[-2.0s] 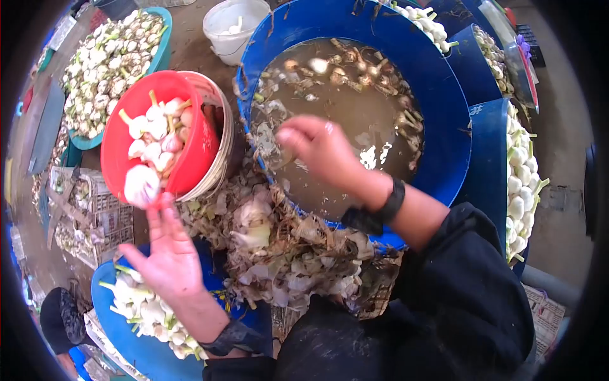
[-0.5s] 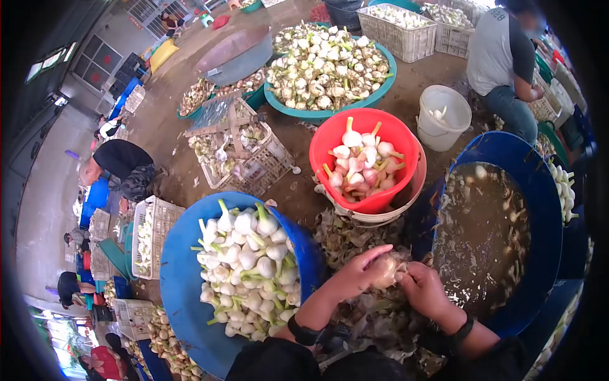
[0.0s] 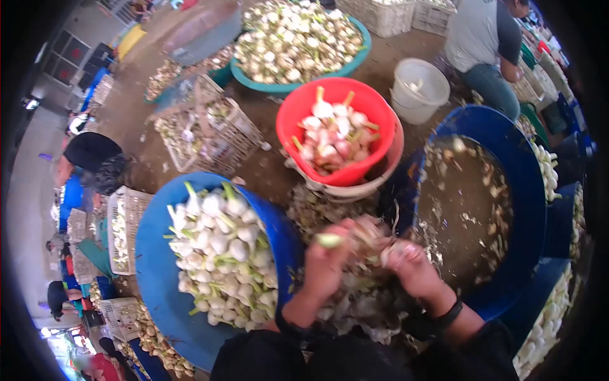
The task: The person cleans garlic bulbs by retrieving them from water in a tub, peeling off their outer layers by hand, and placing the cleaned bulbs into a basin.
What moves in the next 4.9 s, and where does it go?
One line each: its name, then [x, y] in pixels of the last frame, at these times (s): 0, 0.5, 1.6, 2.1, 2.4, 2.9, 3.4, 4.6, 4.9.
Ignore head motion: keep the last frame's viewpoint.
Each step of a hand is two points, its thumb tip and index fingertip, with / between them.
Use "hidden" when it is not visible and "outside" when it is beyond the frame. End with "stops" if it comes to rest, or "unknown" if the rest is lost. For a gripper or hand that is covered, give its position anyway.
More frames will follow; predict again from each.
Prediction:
garlic bulb with stalk: [360, 240] [359, 264] [322, 245] [328, 247] [340, 245] [342, 248] [358, 259] [340, 255] [335, 250]
left hand: [347, 240]/[348, 227] [350, 262]/[350, 251] [296, 229]/[299, 243] [302, 234]/[305, 250] [329, 244]/[326, 257] [310, 232]/[318, 243] [329, 249]/[345, 238] [322, 237]/[349, 236] [315, 235]/[337, 230]
right hand: [388, 257]/[378, 258] [361, 249]/[360, 243] [380, 304]/[380, 295] [369, 289]/[370, 283] [348, 265]/[347, 252] [356, 262]/[367, 259] [363, 268]/[362, 229] [360, 268]/[358, 271] [369, 257]/[364, 258]

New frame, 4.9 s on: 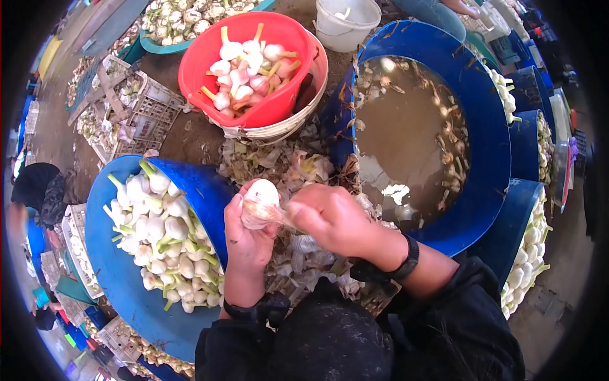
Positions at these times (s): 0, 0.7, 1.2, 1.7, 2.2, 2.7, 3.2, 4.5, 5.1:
garlic bulb with stalk: [260, 203] [282, 215] [236, 190] [244, 201] [259, 201] [213, 225] hidden hidden hidden
left hand: [233, 190]/[259, 177] [292, 220]/[285, 190] [215, 197]/[228, 183] [222, 199]/[237, 195] [234, 201]/[249, 207] [186, 222]/[201, 207] [133, 264]/[161, 230] [313, 202]/[315, 166] [316, 223]/[302, 180]
right hand: [301, 203]/[297, 205] [295, 204]/[295, 202] [379, 201]/[358, 192] [294, 217]/[306, 207] [287, 208]/[297, 208] [276, 228]/[266, 189] [424, 133]/[438, 121] [326, 203]/[325, 211] [312, 201]/[313, 192]

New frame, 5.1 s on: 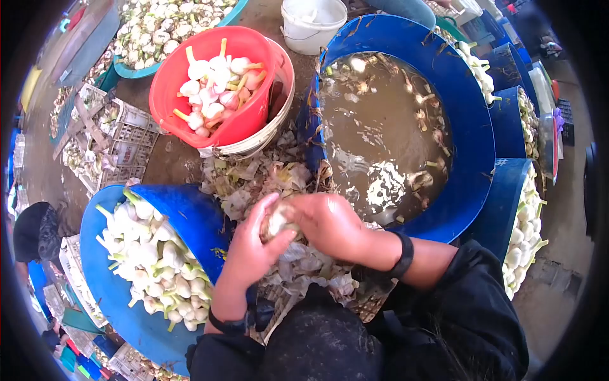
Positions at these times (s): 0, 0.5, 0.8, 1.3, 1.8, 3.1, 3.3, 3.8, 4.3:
garlic bulb with stalk: [279, 221] [221, 200] [240, 214] [218, 216] [217, 214] hidden hidden hidden hidden
garlic bulb with stalk: hidden hidden hidden hidden hidden [281, 201] [279, 196] [290, 197] [238, 193]
left hand: [293, 234]/[275, 193] [204, 206]/[211, 193] [247, 223]/[242, 206] [196, 211]/[210, 203] [199, 214]/[211, 199] [281, 187]/[289, 184] [266, 189]/[278, 169] [283, 212]/[285, 197] [227, 193]/[234, 187]
right hand: [284, 214]/[286, 204] [314, 248]/[299, 246] [261, 215]/[254, 194] [322, 190]/[314, 163] [276, 203]/[277, 215] [302, 211]/[307, 212] [303, 192]/[297, 197] [299, 183]/[296, 194] [391, 161]/[374, 171]

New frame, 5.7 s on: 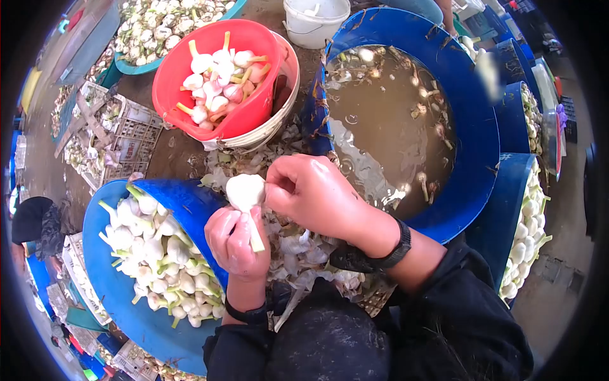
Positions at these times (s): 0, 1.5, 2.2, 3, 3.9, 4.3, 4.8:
garlic bulb with stalk: hidden [378, 180] [288, 207] [280, 195] [252, 198] [235, 198] [165, 241]
left hand: [255, 204]/[246, 213] [311, 170]/[304, 147] [294, 199]/[292, 187] [279, 216]/[291, 201] [261, 215]/[255, 217] [225, 210]/[215, 214] [158, 250]/[163, 240]
right hand: [271, 183]/[280, 182] [397, 129]/[387, 132] [301, 205]/[307, 213] [294, 182]/[290, 190] [276, 197]/[286, 199] [260, 211]/[274, 204] [327, 152]/[337, 157]

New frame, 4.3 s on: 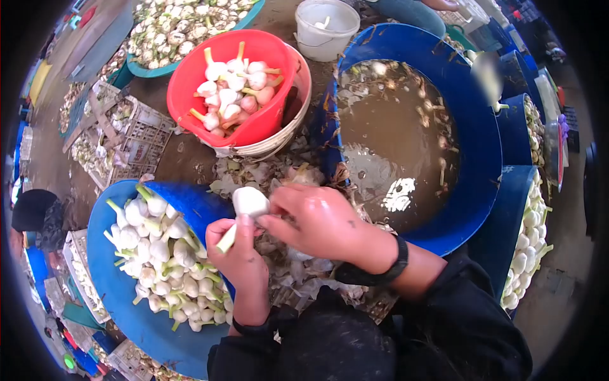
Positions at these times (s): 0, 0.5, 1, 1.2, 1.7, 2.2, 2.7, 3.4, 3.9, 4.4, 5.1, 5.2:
garlic bulb with stalk: [250, 203] [176, 242] hidden hidden hidden hidden hidden hidden hidden hidden hidden hidden
garlic bulb with stalk: hidden hidden [426, 152] [378, 142] [304, 198] [304, 205] [271, 198] hidden hidden hidden hidden hidden
left hand: [240, 214]/[229, 218] [168, 251]/[173, 241] [210, 207]/[220, 194] [329, 164]/[324, 157] [292, 180]/[307, 180] [306, 215]/[299, 183] [223, 196]/[241, 199] [287, 169]/[288, 166] [263, 180]/[267, 180] [260, 182]/[265, 182] [277, 177]/[280, 179] [279, 175]/[283, 176]
right hand: [275, 216]/[288, 210] [339, 162]/[347, 168] [425, 152]/[423, 154] [396, 149]/[389, 154] [323, 200]/[324, 203] [309, 180]/[305, 192] [411, 167]/[394, 161] [404, 178]/[405, 173] [336, 150]/[339, 138] [343, 164]/[344, 162] [337, 200]/[335, 199] [347, 210]/[343, 207]

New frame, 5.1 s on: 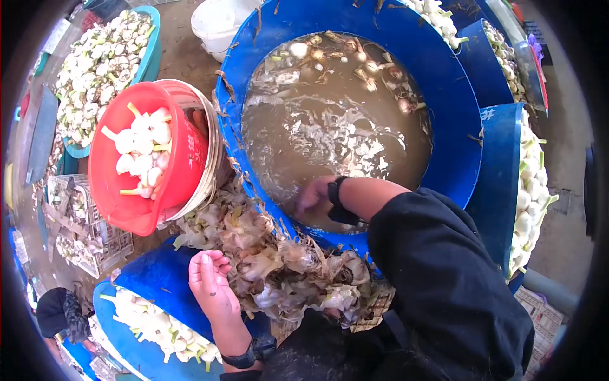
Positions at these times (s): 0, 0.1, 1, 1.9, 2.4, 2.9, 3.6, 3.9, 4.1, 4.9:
garlic bulb with stalk: hidden hidden [245, 218] [104, 176] [111, 156] stops
garlic bulb with stalk: hidden hidden hidden hidden hidden [236, 255] [214, 274] [218, 291] [210, 284] hidden
left hand: [203, 253]/[208, 251] [204, 251]/[209, 248] [205, 239]/[216, 246] [95, 237]/[112, 207] [192, 222]/[206, 205] [213, 239]/[229, 223] [182, 271]/[201, 243] [232, 296]/[210, 259] [222, 292]/[202, 275] [150, 352]/[152, 333]
right hand: [298, 215]/[297, 212] [310, 225]/[306, 219] [273, 257]/[287, 241] [377, 126]/[376, 117] [380, 116]/[381, 119] [273, 265]/[275, 254] [233, 273]/[243, 276] [218, 274]/[226, 266] [216, 259]/[219, 269] [326, 163]/[322, 144]

